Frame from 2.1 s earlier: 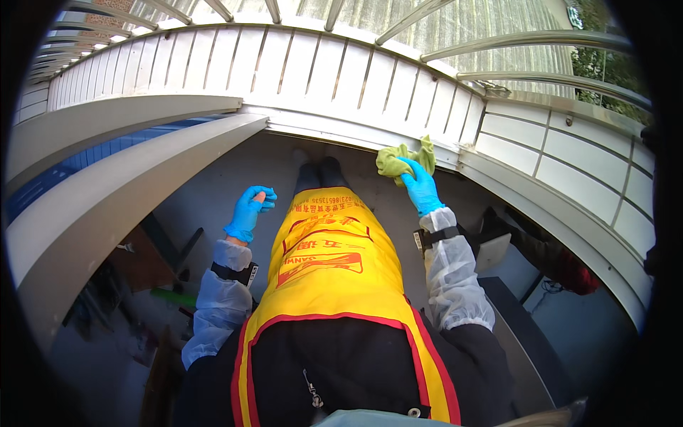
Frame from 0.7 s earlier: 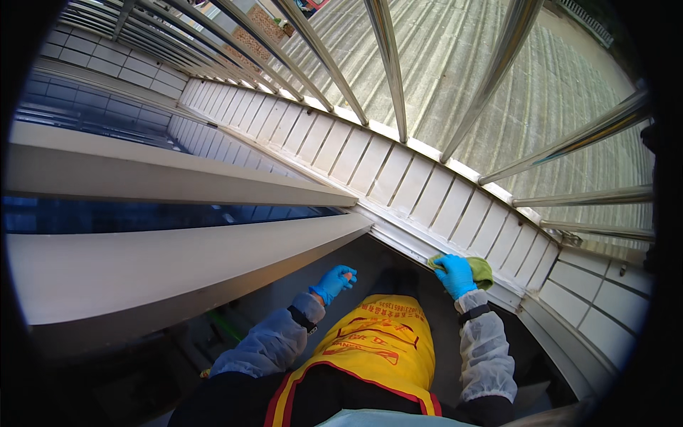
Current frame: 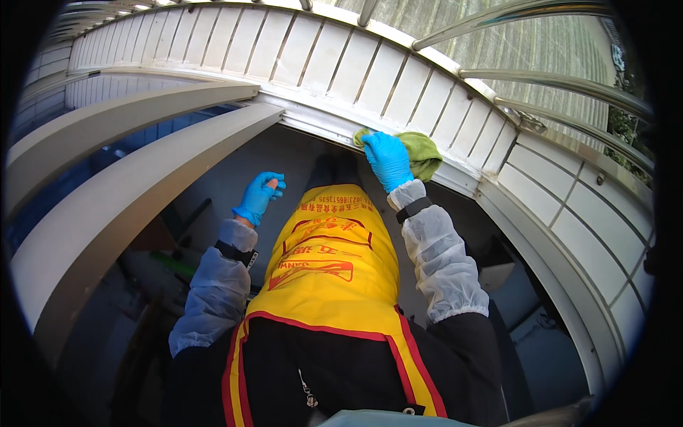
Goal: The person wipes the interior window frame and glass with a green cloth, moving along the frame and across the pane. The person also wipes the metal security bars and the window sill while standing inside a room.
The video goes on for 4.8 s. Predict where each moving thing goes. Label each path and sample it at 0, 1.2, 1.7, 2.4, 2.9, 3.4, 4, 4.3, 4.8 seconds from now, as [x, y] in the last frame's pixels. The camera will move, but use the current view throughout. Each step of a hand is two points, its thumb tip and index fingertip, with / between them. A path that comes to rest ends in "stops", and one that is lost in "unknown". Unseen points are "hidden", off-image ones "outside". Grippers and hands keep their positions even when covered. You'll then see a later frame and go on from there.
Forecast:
green cloth: [414, 153] [430, 255] [378, 109] [446, 240] [373, 136] [419, 157] [400, 149] [346, 126] [460, 174]
left hand: [276, 180]/[281, 177] [278, 180]/[283, 177] [278, 178]/[282, 175] [282, 164]/[286, 162] [274, 182]/[277, 179] [277, 184]/[278, 180] [288, 185]/[290, 181] [273, 191]/[275, 186] [285, 186]/[288, 182]
right hand: [366, 147]/[364, 141] [427, 237]/[427, 236] [380, 161]/[377, 144] [467, 216]/[464, 208] [369, 163]/[362, 143] [416, 180]/[409, 170] [388, 165]/[383, 154] [341, 148]/[337, 139] [452, 190]/[453, 182]

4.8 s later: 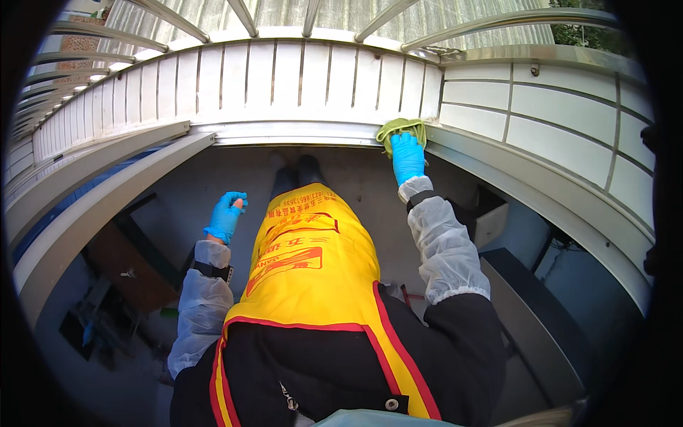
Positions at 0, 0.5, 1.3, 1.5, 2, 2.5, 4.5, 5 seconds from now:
green cloth: [401, 131] [395, 152] [368, 153] [368, 152] [362, 154] [368, 156] [393, 177] [386, 204]
left hand: [240, 200]/[243, 196] [227, 203]/[230, 199] [233, 207]/[235, 203] [234, 203]/[237, 199] [234, 199]/[237, 196] [235, 198]/[239, 194] [222, 203]/[225, 199] [372, 231]/[375, 197]
right hand: [399, 149]/[397, 142] [406, 165]/[406, 146] [382, 159]/[376, 139] [380, 159]/[374, 139] [371, 159]/[366, 140] [379, 162]/[373, 142] [390, 181]/[385, 174] [394, 223]/[390, 200]

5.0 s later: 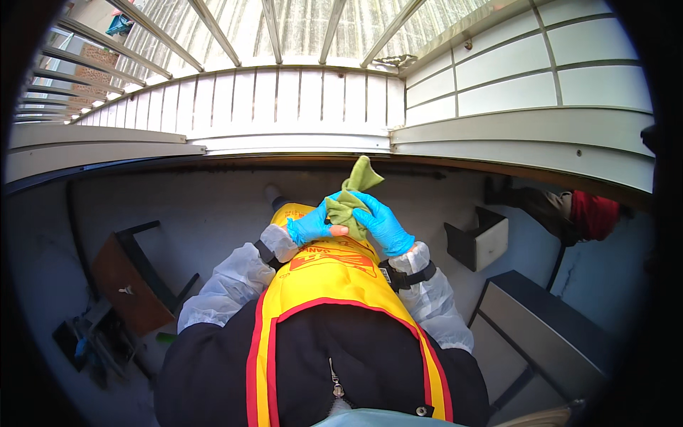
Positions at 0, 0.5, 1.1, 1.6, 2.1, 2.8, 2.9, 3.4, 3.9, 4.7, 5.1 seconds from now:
green cloth: [352, 199] [273, 138] [383, 201] [294, 100] [303, 77] outside [346, 16] outside [235, 82] [50, 78] hidden
left hand: [339, 225]/[344, 196] [283, 140]/[272, 133] [373, 191]/[374, 191] [291, 79]/[281, 69] [310, 82]/[307, 62] outside outside outside [240, 82]/[220, 42] [44, 165]/[20, 181] [73, 160]/[58, 155]
right hand: [360, 214]/[356, 195] [438, 204]/[434, 195] [516, 216]/[518, 206] [547, 200]/[544, 186] [517, 168]/[532, 170] [519, 161]/[520, 154] [518, 160]/[519, 153] [518, 152]/[522, 144] [284, 157]/[296, 71] [53, 56]/[54, 55] unknown

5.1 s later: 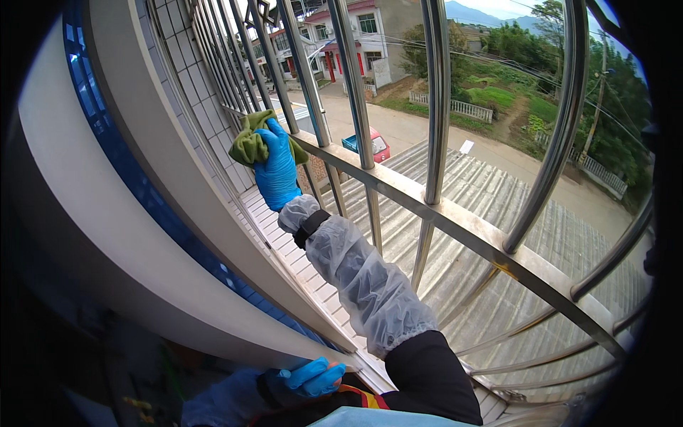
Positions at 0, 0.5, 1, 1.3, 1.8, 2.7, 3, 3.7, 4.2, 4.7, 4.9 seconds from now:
green cloth: [257, 142] [287, 126] [289, 141] [287, 124] [307, 146] [317, 148] [312, 143] [308, 143] [303, 137] [325, 238] [313, 215]
left hand: [342, 381]/[338, 371] [357, 374]/[356, 356] [360, 383]/[358, 364] [362, 382]/[359, 363] [336, 364]/[345, 349] [343, 375]/[348, 356] [339, 370]/[342, 359] [334, 375]/[343, 361] [297, 354]/[332, 344] [332, 346]/[347, 349] [333, 346]/[347, 350]
right hand: [258, 154]/[260, 135] [274, 132]/[277, 125] [276, 167]/[277, 160] [277, 133]/[279, 128] [298, 135]/[290, 132] [291, 124]/[300, 118] [295, 131]/[300, 115] [293, 136]/[298, 121] [297, 139]/[299, 125] [333, 231]/[339, 215] [323, 202]/[332, 174]

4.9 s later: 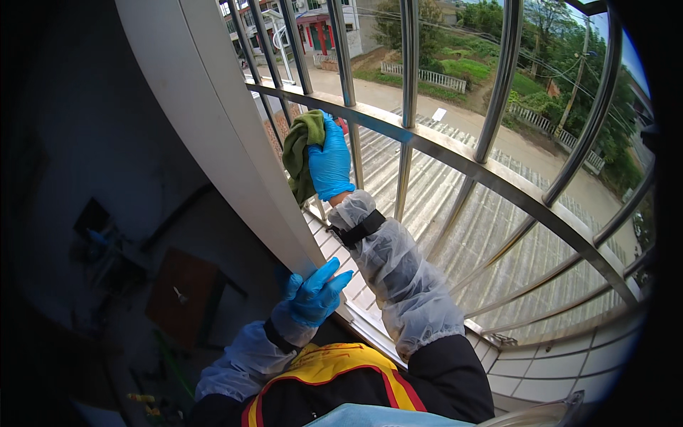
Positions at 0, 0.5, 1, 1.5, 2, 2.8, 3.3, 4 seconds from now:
green cloth: [302, 153] [296, 100] [320, 103] [319, 103] [314, 109] [302, 126] [315, 115] [328, 134]
left hand: [331, 275]/[344, 279] [297, 267]/[339, 260] [334, 292]/[347, 280] [332, 302]/[339, 274] [321, 277]/[330, 266] [310, 270]/[329, 262] [330, 290]/[334, 275] [331, 279]/[343, 275]
right hand: [311, 140]/[318, 115] [301, 81]/[306, 82] [305, 94]/[310, 94] [314, 96]/[319, 97] [308, 97]/[313, 93] [315, 100]/[320, 90] [323, 98]/[331, 99] [324, 117]/[315, 97]

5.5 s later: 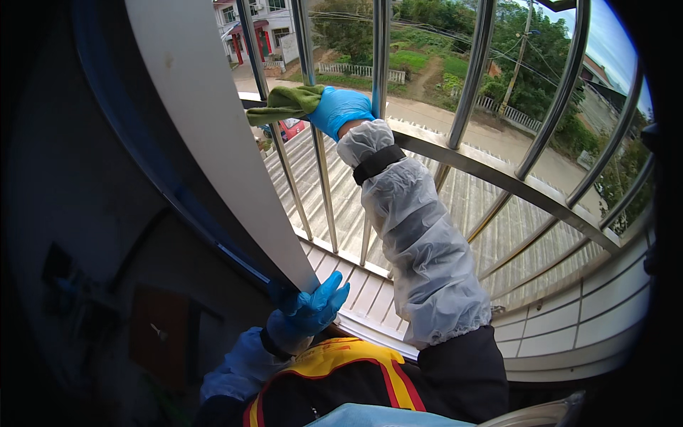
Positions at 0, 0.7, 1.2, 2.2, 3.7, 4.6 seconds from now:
green cloth: [288, 104] [361, 213] [297, 103] [320, 191] [376, 147] [398, 148]
left hand: [323, 295]/[323, 284] [318, 288]/[332, 282] [323, 294]/[330, 290] [322, 274]/[337, 279] [326, 285]/[336, 285] [283, 273]/[310, 285]
right hand: [310, 105]/[316, 101] [394, 189]/[377, 182] [311, 77]/[313, 77] [335, 173]/[340, 170] [380, 133]/[405, 121] [386, 130]/[402, 121]

